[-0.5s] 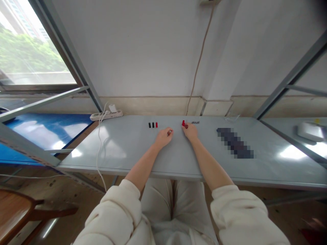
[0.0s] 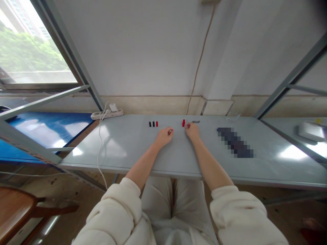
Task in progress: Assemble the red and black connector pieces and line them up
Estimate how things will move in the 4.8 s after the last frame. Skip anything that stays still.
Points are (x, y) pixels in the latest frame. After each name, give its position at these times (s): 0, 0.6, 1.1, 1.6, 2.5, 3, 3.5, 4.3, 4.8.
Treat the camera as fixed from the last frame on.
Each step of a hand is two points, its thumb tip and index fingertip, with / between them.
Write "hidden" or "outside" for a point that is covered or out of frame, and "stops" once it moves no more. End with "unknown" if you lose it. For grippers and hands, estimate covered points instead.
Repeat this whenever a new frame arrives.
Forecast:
red connector piece: (157, 124) (165, 125) (172, 126) (170, 126) (171, 127) (171, 130) (185, 127) stops
left hand: (173, 132)/(174, 132) (161, 128)/(157, 121) (170, 126)/(169, 125) (167, 124)/(168, 128) (168, 123)/(169, 128) (170, 125)/(171, 127) (171, 130)/(172, 131) (172, 131)/(172, 131) (169, 129)/(169, 126)
right hand: (186, 127)/(186, 126) (183, 127)/(185, 127) (177, 124)/(176, 130) (175, 125)/(175, 130) (173, 126)/(172, 126) (169, 132)/(170, 133) (184, 129)/(185, 129) (183, 129)/(184, 128) (187, 129)/(187, 130)

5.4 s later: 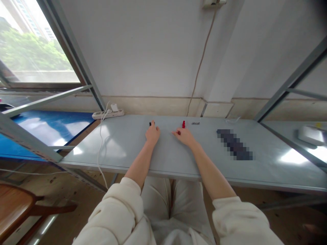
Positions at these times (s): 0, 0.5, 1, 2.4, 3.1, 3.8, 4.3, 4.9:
black connector piece: (163, 125) (172, 126) (171, 126) (170, 127) (176, 130) (184, 129) stops
left hand: (157, 127)/(154, 121) (171, 127)/(170, 126) (168, 125)/(169, 129) (171, 130)/(173, 132) (171, 130)/(171, 135) (172, 133)/(173, 135) (159, 123)/(155, 117) (156, 124)/(149, 122)
right hand: (173, 132)/(177, 136) (176, 124)/(177, 132) (176, 125)/(177, 132) (173, 130)/(173, 130) (176, 133)/(177, 133) (184, 130)/(185, 131) (187, 133)/(187, 132) (187, 133)/(190, 134)

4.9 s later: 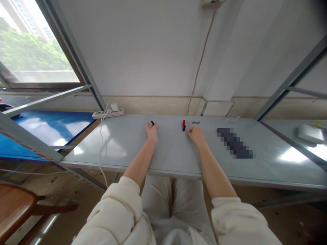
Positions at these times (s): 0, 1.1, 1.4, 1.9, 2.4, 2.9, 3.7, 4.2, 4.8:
black connector piece: (152, 122) (170, 125) (169, 125) (165, 123) (181, 132) (183, 132) (165, 121) (166, 124) (172, 124)
left hand: (156, 123)/(149, 121) (172, 126)/(172, 126) (170, 125)/(171, 127) (166, 121)/(164, 124) (184, 136)/(183, 135) (185, 135)/(183, 134) (163, 122)/(163, 122) (163, 124)/(163, 124) (170, 129)/(171, 122)
right hand: (187, 133)/(190, 133) (175, 125)/(176, 132) (174, 126)/(175, 132) (172, 130)/(171, 129) (192, 135)/(191, 135) (189, 135)/(188, 135) (176, 128)/(178, 128) (171, 132)/(172, 132) (172, 130)/(173, 130)

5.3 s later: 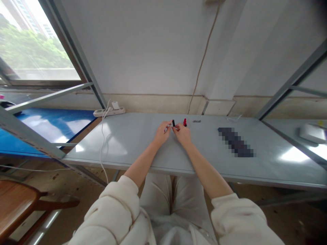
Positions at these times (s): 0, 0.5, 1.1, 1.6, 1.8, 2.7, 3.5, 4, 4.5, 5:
black connector piece: (185, 128) (185, 128) (185, 128) (185, 128) (185, 128) (183, 128) (175, 124) (177, 128) stops
black connector piece: (173, 123) (169, 124) (152, 123) (153, 122) (153, 123) (154, 129) stops
left hand: (170, 127)/(173, 121) (171, 127)/(170, 128) (153, 125)/(152, 124) (155, 125)/(151, 122) (163, 124)/(155, 114) (182, 129)/(183, 127) (174, 126)/(175, 123) (175, 127)/(175, 126) (175, 128)/(175, 126) (151, 129)/(154, 127)
right hand: (173, 127)/(175, 128) (171, 129)/(172, 129) (194, 121)/(194, 117) (191, 130)/(193, 128) (189, 131)/(192, 129) (189, 131)/(190, 130) (177, 132)/(179, 131) (176, 130)/(178, 130) stops

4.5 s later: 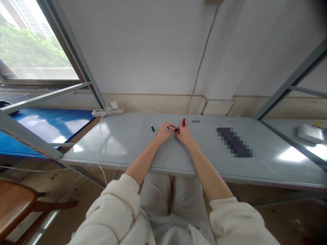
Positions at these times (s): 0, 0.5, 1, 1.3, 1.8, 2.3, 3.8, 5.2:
black connector piece: (176, 129) (175, 127) (175, 127) (175, 126) (174, 127) (174, 127) (157, 123) (155, 122)
black connector piece: (153, 129) (153, 128) (153, 122) stops
left hand: (174, 128)/(174, 127) (150, 129)/(153, 127) (152, 126)/(151, 126) (152, 125)/(151, 124) (151, 124)/(152, 123) (153, 126)/(153, 125) (145, 122)/(145, 119) (177, 131)/(182, 124)
right hand: (175, 132)/(176, 131) (175, 131)/(176, 129) (174, 130)/(175, 129) (174, 130)/(175, 129) (173, 130)/(174, 130) (173, 130)/(174, 130) (156, 126)/(156, 125) (191, 122)/(190, 119)

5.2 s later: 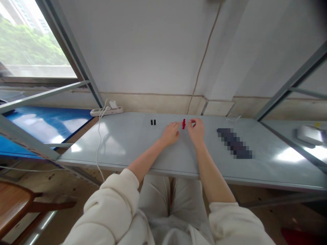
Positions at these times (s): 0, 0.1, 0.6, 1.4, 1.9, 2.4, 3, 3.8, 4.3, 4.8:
red connector piece: (183, 127) (184, 126) (180, 125) (173, 124) (174, 125) (178, 127) (179, 127) (170, 125) (159, 122) (158, 121)
left hand: (177, 132)/(183, 124) (180, 133)/(186, 123) (183, 129)/(183, 128) (171, 126)/(170, 125) (172, 126)/(172, 125) (176, 132)/(179, 123) (176, 132)/(179, 126) (154, 120)/(156, 120) (148, 123)/(150, 121) (167, 123)/(168, 123)
right hand: (192, 122)/(191, 120) (196, 124)/(196, 121) (187, 131)/(190, 129) (186, 129)/(186, 130) (179, 131)/(180, 131) (178, 130)/(179, 131) (178, 130)/(179, 131) (168, 128)/(169, 128) (158, 126)/(159, 126) (175, 129)/(176, 129)

